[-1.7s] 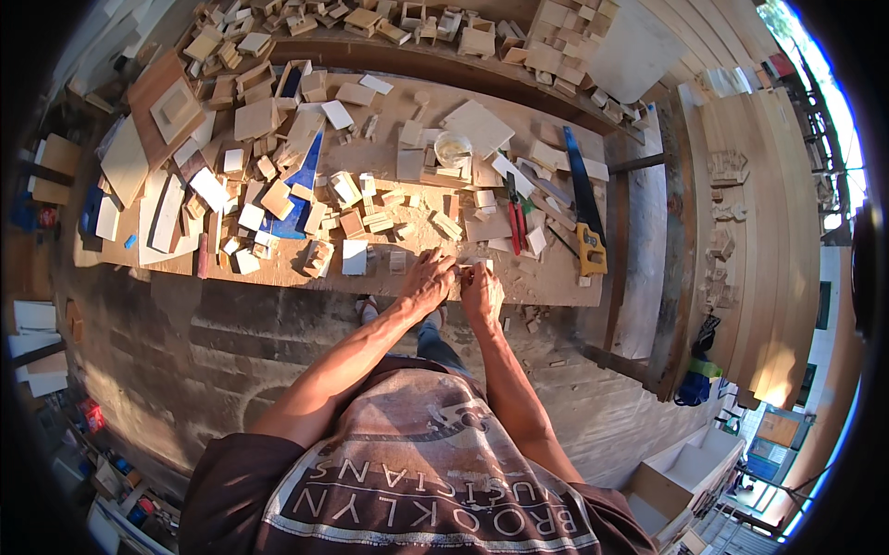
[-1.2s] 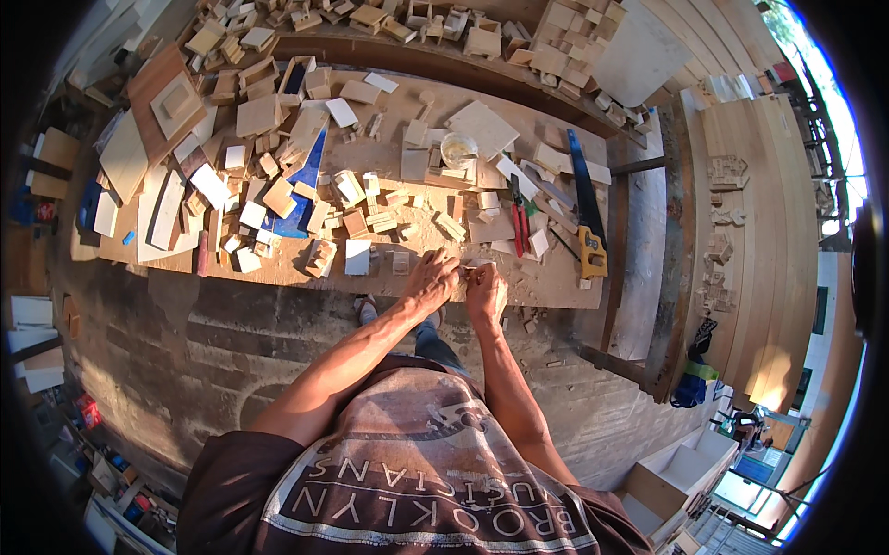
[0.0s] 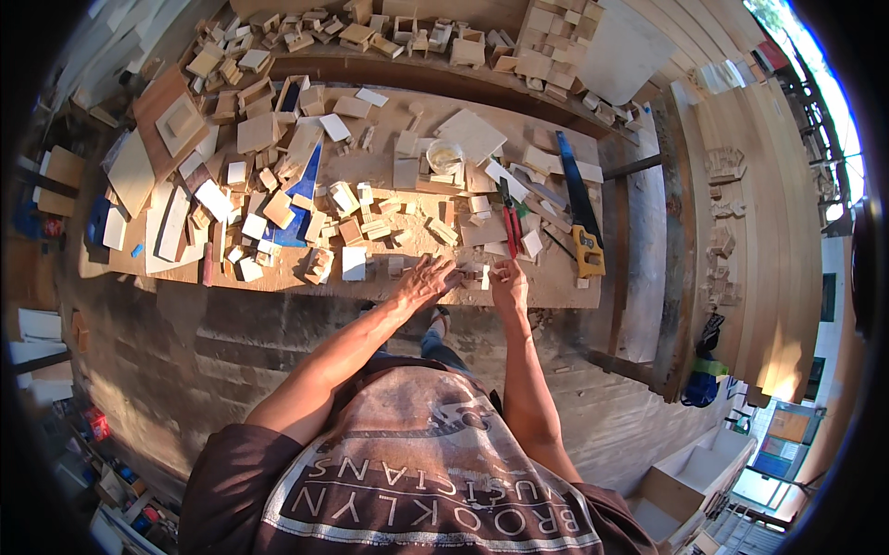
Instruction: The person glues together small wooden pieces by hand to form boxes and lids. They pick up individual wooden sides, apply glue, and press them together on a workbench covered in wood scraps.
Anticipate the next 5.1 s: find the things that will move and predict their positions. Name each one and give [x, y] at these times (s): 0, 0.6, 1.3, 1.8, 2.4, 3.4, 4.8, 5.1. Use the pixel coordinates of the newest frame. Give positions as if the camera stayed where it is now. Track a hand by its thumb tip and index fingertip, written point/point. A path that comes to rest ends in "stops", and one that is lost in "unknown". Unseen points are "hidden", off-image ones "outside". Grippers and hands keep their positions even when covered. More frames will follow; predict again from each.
left hand: [440, 284]/[451, 264] [435, 284]/[432, 279] [437, 286]/[434, 281] [442, 286]/[438, 283] [453, 274]/[449, 276] [448, 274]/[452, 273] [447, 284]/[443, 279] [441, 280]/[444, 274]
right hand: [488, 273]/[497, 267] [465, 277]/[468, 266] [466, 277]/[469, 272] [478, 275]/[477, 265] [476, 282]/[482, 262] stops

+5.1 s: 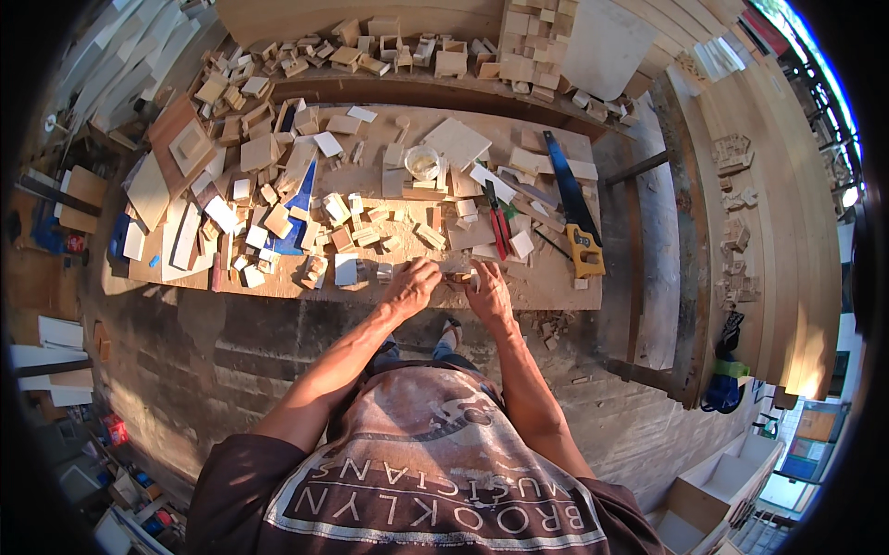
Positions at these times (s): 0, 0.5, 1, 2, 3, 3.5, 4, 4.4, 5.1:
left hand: [432, 284]/[435, 278] [419, 304]/[419, 310] [441, 285]/[440, 264] [445, 279]/[443, 278] [405, 291]/[400, 290] [431, 278]/[418, 277] stops
right hand: [471, 283]/[474, 260] [496, 323]/[497, 324] [470, 297]/[480, 283] [476, 298]/[478, 280] [496, 286]/[500, 278] [464, 280]/[475, 274] stops

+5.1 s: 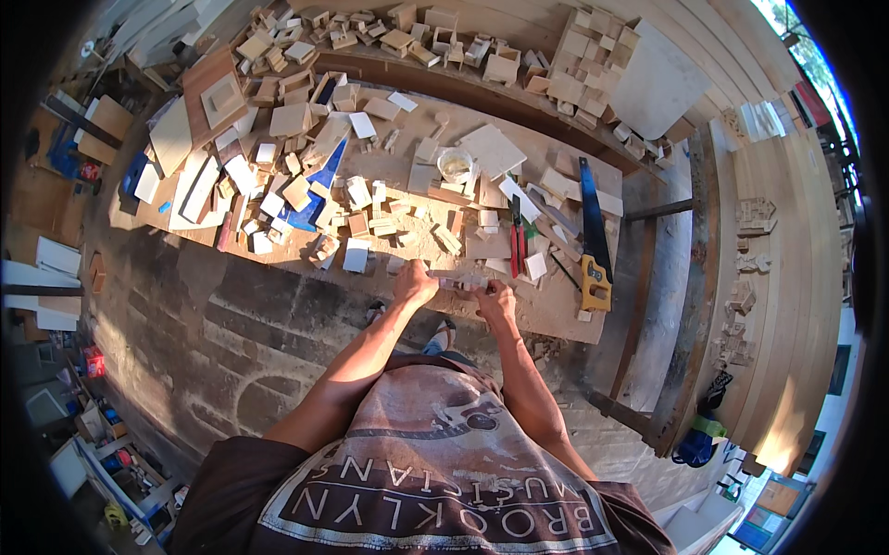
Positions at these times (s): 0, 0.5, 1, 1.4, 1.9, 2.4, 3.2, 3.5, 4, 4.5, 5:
left hand: [434, 278]/[422, 271] [434, 278]/[424, 273] [434, 281]/[422, 274] [444, 282]/[445, 278] [442, 289]/[439, 289] [444, 281]/[441, 278] [442, 276]/[443, 272] [444, 280]/[448, 272] [455, 284]/[459, 280] stops
right hand: [473, 288]/[484, 285] [471, 287]/[480, 288] [470, 288]/[483, 286] [467, 296]/[467, 277] [465, 294]/[463, 287] [463, 288]/[463, 280] [460, 290]/[463, 274] [496, 289]/[501, 266] [482, 302]/[485, 278] [482, 300]/[483, 276] [481, 288]/[482, 287]

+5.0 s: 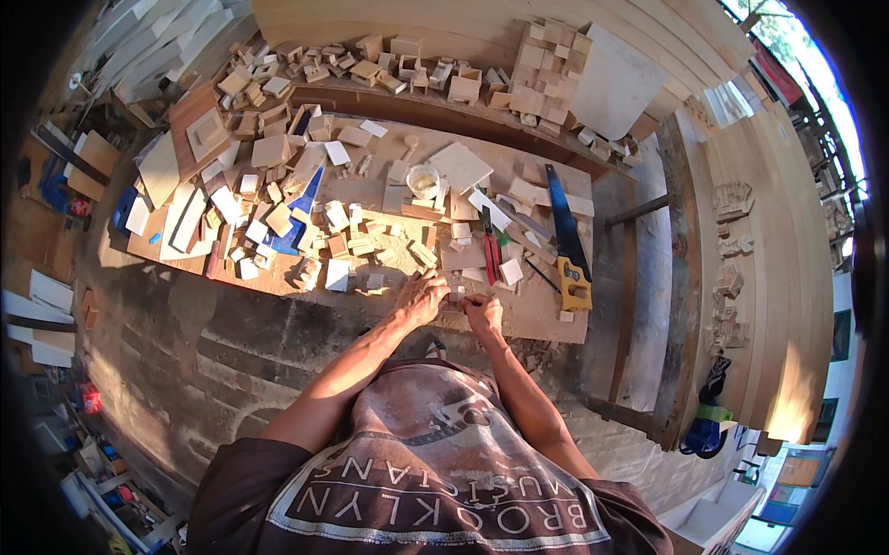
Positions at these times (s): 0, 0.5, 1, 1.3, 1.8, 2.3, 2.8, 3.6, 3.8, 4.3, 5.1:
small wooden assembly with crosspieces: [453, 297] [453, 297] [448, 299] [440, 297] [438, 298] [439, 298] [437, 298] stops
left hand: [441, 297]/[443, 296] [440, 294]/[440, 294] [438, 303]/[444, 284] [421, 301]/[424, 285] [418, 312]/[425, 300] [418, 312]/[425, 304] [413, 309]/[422, 299] [412, 312]/[422, 301] [411, 312]/[419, 301] [412, 309]/[435, 297] [415, 293]/[418, 276]
right hand: [463, 300]/[464, 300] [463, 301]/[464, 300] [464, 299]/[466, 299] [466, 300]/[468, 301] [453, 305]/[451, 291] [452, 302]/[451, 293] [449, 301]/[447, 291] [446, 301]/[444, 293] [444, 300]/[443, 293] [448, 297]/[449, 290] [428, 286]/[424, 277]

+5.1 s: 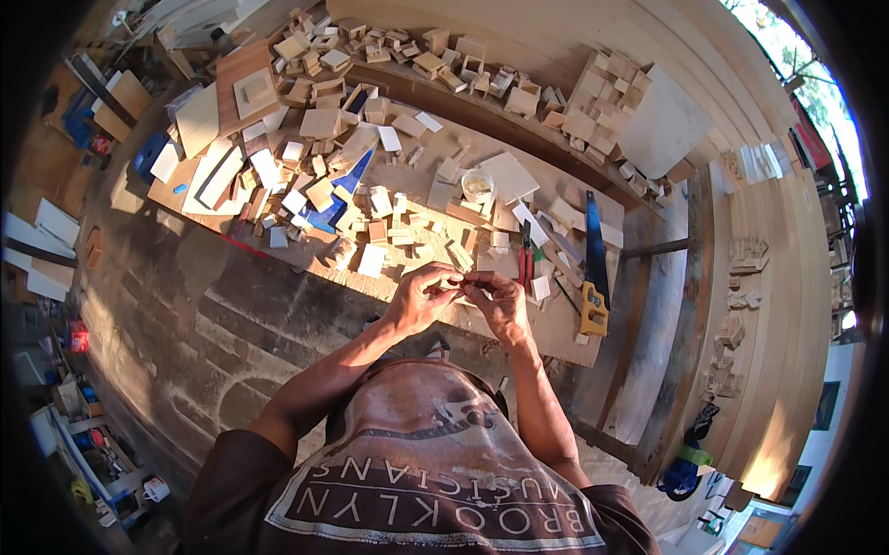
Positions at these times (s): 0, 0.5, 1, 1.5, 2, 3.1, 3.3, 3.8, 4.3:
tiny wooden piece: [457, 284] [447, 248] [457, 212] [458, 206] [463, 220] [461, 232] [460, 234] [467, 242] [461, 244]
thin glue applicator stick: hidden [478, 227] [480, 193] [482, 189] [488, 219] [482, 246] [486, 247] [488, 249] [523, 245]
left hand: [454, 292]/[460, 277] [447, 254]/[449, 239] [450, 209]/[463, 197] [459, 223]/[465, 189] [461, 228]/[464, 214] [450, 240]/[457, 225] [451, 246]/[456, 228] [467, 255]/[469, 238] [458, 254]/[460, 240]
right hand: [468, 288]/[464, 279] [480, 235]/[481, 226] [489, 194]/[490, 191] [492, 188]/[493, 185] [500, 227]/[499, 229] [497, 256]/[497, 252] [506, 258]/[505, 252] [503, 266]/[504, 257] [522, 251]/[523, 246]

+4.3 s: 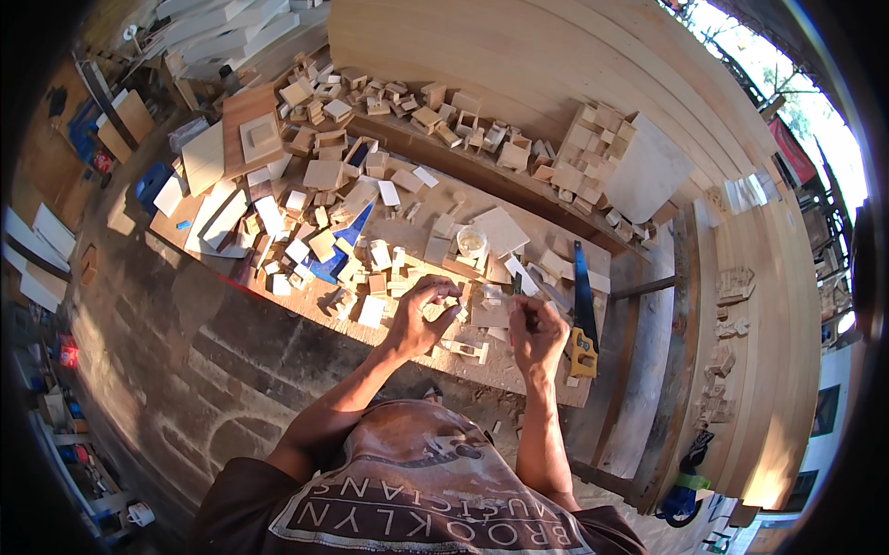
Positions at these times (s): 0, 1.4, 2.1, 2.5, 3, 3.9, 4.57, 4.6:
tiny wooden piece: [458, 300] [480, 309] [477, 317] stops
left hand: [455, 308]/[457, 295] [476, 323]/[483, 293] [466, 332]/[482, 303] [470, 335]/[483, 305] [467, 328]/[470, 322] stops
right hand: [514, 305]/[516, 300] [491, 319]/[490, 311] [481, 323]/[484, 320] [483, 324]/[486, 325] [482, 326]/[485, 324] [484, 328]/[483, 318] [476, 329]/[477, 318] [476, 330]/[477, 319]

